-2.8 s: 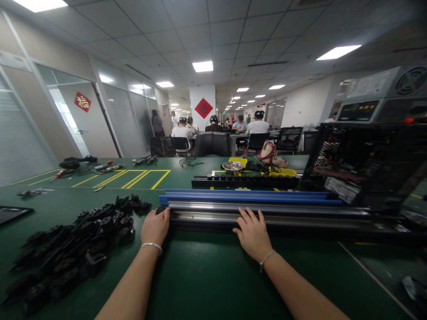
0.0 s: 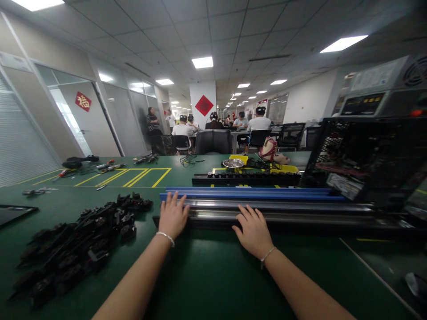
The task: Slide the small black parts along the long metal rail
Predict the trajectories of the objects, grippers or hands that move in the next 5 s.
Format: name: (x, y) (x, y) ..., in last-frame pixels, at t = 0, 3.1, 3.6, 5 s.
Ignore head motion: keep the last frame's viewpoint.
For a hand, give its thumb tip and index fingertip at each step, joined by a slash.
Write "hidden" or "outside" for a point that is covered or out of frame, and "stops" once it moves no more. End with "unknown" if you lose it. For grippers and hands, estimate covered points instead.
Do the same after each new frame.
small black plastic part: hidden hidden (365, 214) (355, 218)
right hand: (235, 225)/(236, 221) (370, 207)/(397, 209) (353, 212)/(375, 215) (346, 220)/(358, 216)

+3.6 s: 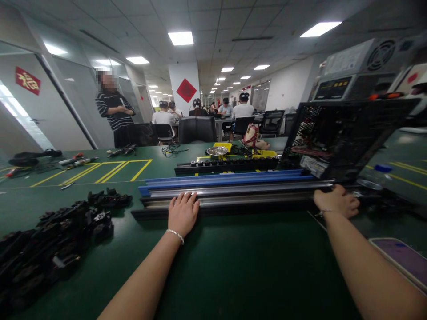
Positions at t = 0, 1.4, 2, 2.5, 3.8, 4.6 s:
small black plastic part: (329, 188) (321, 193) (318, 193) (314, 193) (303, 193) (299, 192)
right hand: (319, 187)/(336, 189) (314, 195)/(323, 191) (311, 193)/(319, 191) (306, 193)/(313, 192) (296, 193)/(300, 192) (293, 193)/(296, 190)

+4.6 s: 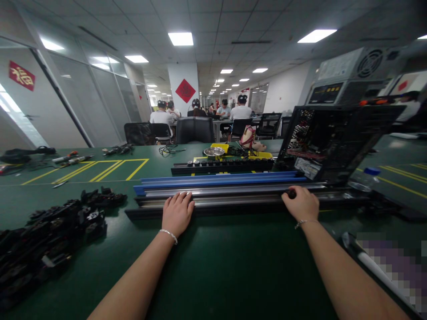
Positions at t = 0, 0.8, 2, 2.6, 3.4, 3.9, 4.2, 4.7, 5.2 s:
small black plastic part: (292, 193) (283, 193) (275, 194) (271, 194) (266, 194) (261, 195) (259, 195) (255, 196) (253, 196)
right hand: (285, 194)/(288, 191) (277, 194)/(279, 191) (269, 194)/(271, 193) (266, 194)/(268, 193) (260, 194)/(262, 193) (255, 194)/(257, 193) (254, 195)/(256, 193) (251, 195)/(252, 193) (248, 195)/(250, 191)

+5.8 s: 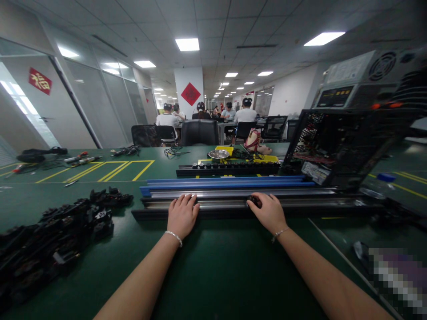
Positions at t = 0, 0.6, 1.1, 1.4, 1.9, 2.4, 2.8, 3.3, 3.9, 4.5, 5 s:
small black plastic part: (256, 201) (253, 202) (246, 202) (244, 202) (240, 203) (233, 203) (230, 203) (228, 203) (225, 203) (222, 203) (219, 203)
right hand: (249, 201)/(251, 197) (249, 201)/(249, 197) (244, 203)/(242, 196) (244, 204)/(241, 196) (241, 206)/(239, 197) (237, 211)/(235, 199) (237, 212)/(234, 198) (234, 215)/(231, 198) (232, 216)/(228, 198) (227, 216)/(225, 201) (228, 217)/(223, 201)

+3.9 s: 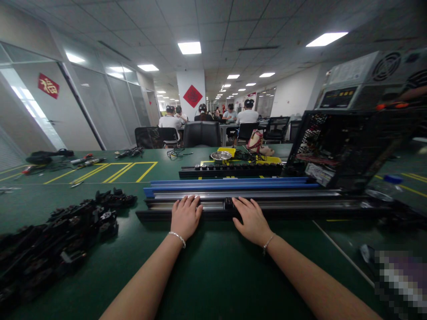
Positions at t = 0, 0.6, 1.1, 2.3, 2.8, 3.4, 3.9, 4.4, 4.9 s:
small black plastic part: (228, 204) (225, 204) (222, 204) (217, 205) (215, 204) (212, 204) (211, 203) stops
left hand: (201, 206)/(200, 197) (201, 206)/(201, 197) (201, 206)/(202, 197) (202, 207)/(203, 197) (202, 207)/(203, 197) (204, 208)/(203, 196) (216, 220)/(218, 202) stops
right hand: (235, 218)/(231, 200) (230, 217)/(228, 202) (231, 219)/(226, 202) (226, 220)/(222, 202) (223, 221)/(219, 202) (221, 220)/(217, 202) (221, 219)/(216, 203) (220, 219)/(217, 202) (220, 219)/(220, 209)

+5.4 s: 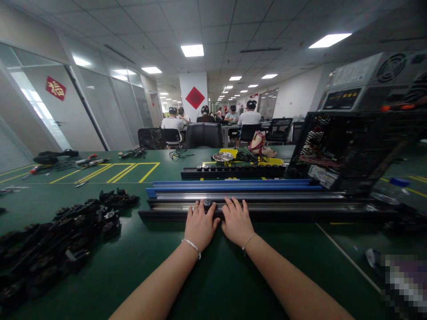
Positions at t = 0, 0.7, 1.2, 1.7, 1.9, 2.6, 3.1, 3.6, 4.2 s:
small black plastic part: (207, 204) (204, 204) (203, 204) (198, 204) (197, 204) (193, 203) (190, 204) (187, 204) (183, 204)
left hand: (218, 218)/(215, 203) (215, 216)/(211, 203) (215, 215)/(210, 202) (210, 213)/(205, 201) (210, 213)/(205, 201) (206, 213)/(200, 200) (203, 211)/(198, 199) (199, 211)/(194, 199) (196, 210)/(191, 199)

